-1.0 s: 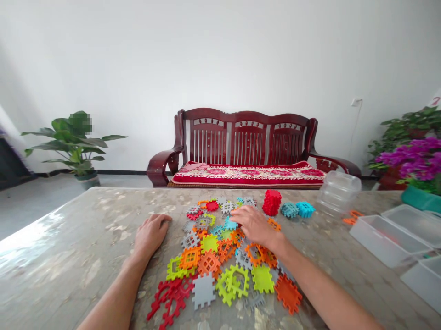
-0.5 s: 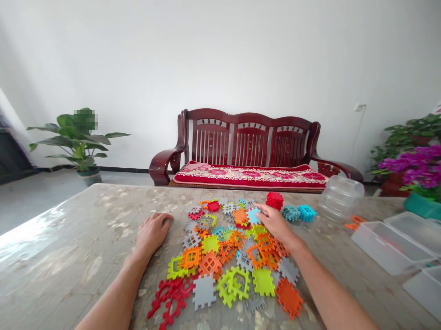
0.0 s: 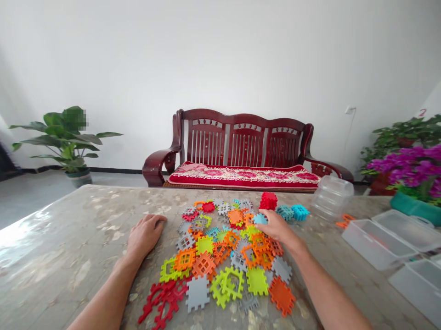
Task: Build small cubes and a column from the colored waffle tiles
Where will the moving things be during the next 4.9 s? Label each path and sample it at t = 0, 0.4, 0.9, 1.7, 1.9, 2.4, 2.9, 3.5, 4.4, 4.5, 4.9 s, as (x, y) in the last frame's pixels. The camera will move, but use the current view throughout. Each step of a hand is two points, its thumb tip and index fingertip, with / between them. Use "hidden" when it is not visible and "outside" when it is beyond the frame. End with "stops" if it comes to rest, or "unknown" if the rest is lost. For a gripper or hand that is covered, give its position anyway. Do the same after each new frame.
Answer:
light blue solid tile: (260, 219) (259, 220) (300, 207) (301, 209) (300, 209) (290, 206) (289, 209) (286, 209) hidden hidden hidden
right hand: (258, 225)/(256, 211) (260, 226)/(254, 213) (298, 207)/(300, 201) (298, 212)/(305, 203) (298, 211)/(305, 203) (290, 210)/(293, 200) (286, 212)/(289, 203) (284, 211)/(288, 203) (282, 211)/(283, 205) (282, 210)/(286, 202) (282, 211)/(286, 199)

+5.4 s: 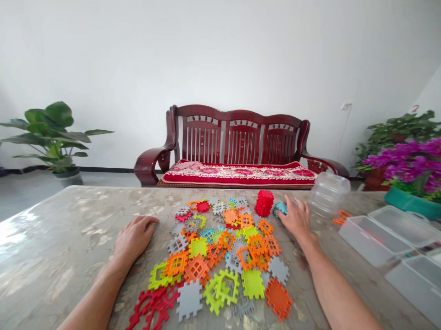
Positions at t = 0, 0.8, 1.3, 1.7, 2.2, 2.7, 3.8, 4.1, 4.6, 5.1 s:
right hand: (279, 210)/(285, 196) (239, 216)/(233, 214) (234, 202)/(233, 197) (231, 206)/(227, 205) (211, 235)/(201, 234) (212, 227)/(203, 232) (213, 244)/(199, 239) (211, 245)/(203, 242) (213, 254)/(201, 236) (244, 224)/(232, 227)

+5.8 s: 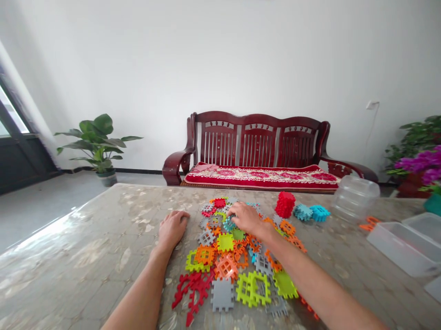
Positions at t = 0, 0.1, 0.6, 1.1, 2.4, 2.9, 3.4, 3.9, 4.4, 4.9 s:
light blue lattice tile: (229, 224) (234, 220) (257, 216) (257, 215) (304, 211) stops
left hand: (185, 219)/(189, 217) (185, 218)/(189, 217) (184, 219)/(188, 217) (185, 218)/(188, 217) (185, 218)/(188, 217) (185, 219)/(189, 217) (186, 219)/(189, 216) (195, 229)/(197, 222) (203, 242)/(202, 227) (203, 240)/(200, 219)
right hand: (235, 218)/(228, 218) (243, 215)/(234, 215) (264, 220)/(259, 210) (259, 222)/(256, 209) (290, 227)/(286, 222) (263, 222)/(260, 214) (264, 267)/(262, 230) (262, 233)/(263, 214) (263, 253)/(257, 244) (255, 273)/(249, 245)

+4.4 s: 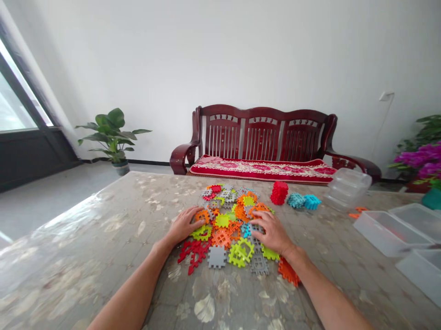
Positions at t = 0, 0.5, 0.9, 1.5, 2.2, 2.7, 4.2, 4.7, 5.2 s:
lime green solid tile: (270, 251) (270, 251) (270, 251) (270, 251) (270, 251) (266, 243) (266, 233) (247, 210) (248, 214)
lime green frame tiles: (241, 253) (241, 253) (237, 240) (243, 240) stops
gray solid tile: (217, 257) (217, 257) (217, 257) (217, 257) (217, 257) (217, 257) (221, 243) (221, 239) (218, 239)
red frame tiles: (194, 253) (194, 253) (196, 256) (204, 241) (194, 228) stops
left hand: (203, 220)/(204, 209) (203, 217)/(202, 202) (211, 264)/(217, 221) (214, 220)/(216, 204) (208, 211)/(211, 200) (199, 212)/(200, 206) (218, 252)/(228, 240) (225, 251)/(233, 231) (231, 245)/(237, 232)
right hand: (254, 231)/(250, 223) (244, 244)/(241, 223) (229, 251)/(226, 229) (270, 212)/(266, 209) (270, 219)/(271, 210) (267, 223)/(266, 216) (266, 241)/(266, 229) (251, 209)/(251, 198) (244, 255)/(237, 230)

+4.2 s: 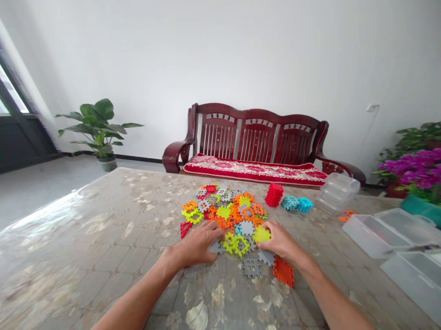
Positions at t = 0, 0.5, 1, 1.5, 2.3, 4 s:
lime green solid tile: (262, 236) (243, 212) (243, 216) hidden hidden hidden
lime green frame tiles: (236, 244) (236, 244) (235, 241) (231, 212) (224, 218) hidden
left hand: (211, 255)/(222, 243) (219, 255)/(228, 234) (225, 248)/(232, 234) (224, 218)/(228, 210) (242, 251)/(245, 229) (214, 207)/(223, 193)
right hand: (260, 244)/(260, 231) (246, 211)/(246, 200) (238, 259)/(231, 232) (235, 219)/(230, 207) (256, 236)/(256, 226) (232, 206)/(231, 197)

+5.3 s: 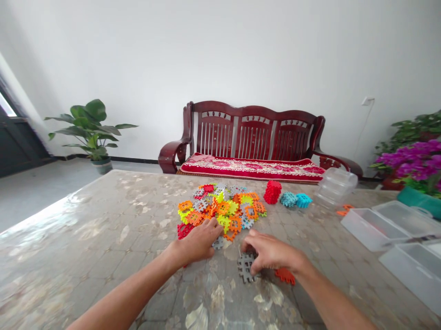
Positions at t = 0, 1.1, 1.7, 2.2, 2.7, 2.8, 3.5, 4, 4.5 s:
gray lattice tile: (247, 267) (237, 214) stops
gray solid tile: (266, 255) (266, 255) (267, 256) (248, 199) (243, 201) stops
dark orange solid tile: (285, 274) (285, 274) (288, 276) (256, 213) (249, 215) stops
gray solid tile: (218, 242) hidden hidden hidden hidden (204, 245) (204, 233) stops
right hand: (253, 276)/(244, 255) (279, 275)/(264, 245) (279, 276)/(269, 249) (252, 205)/(254, 197) (261, 213)/(258, 205) (262, 214)/(258, 206) (258, 218)/(254, 213) (254, 224)/(246, 216) (248, 228)/(245, 228)

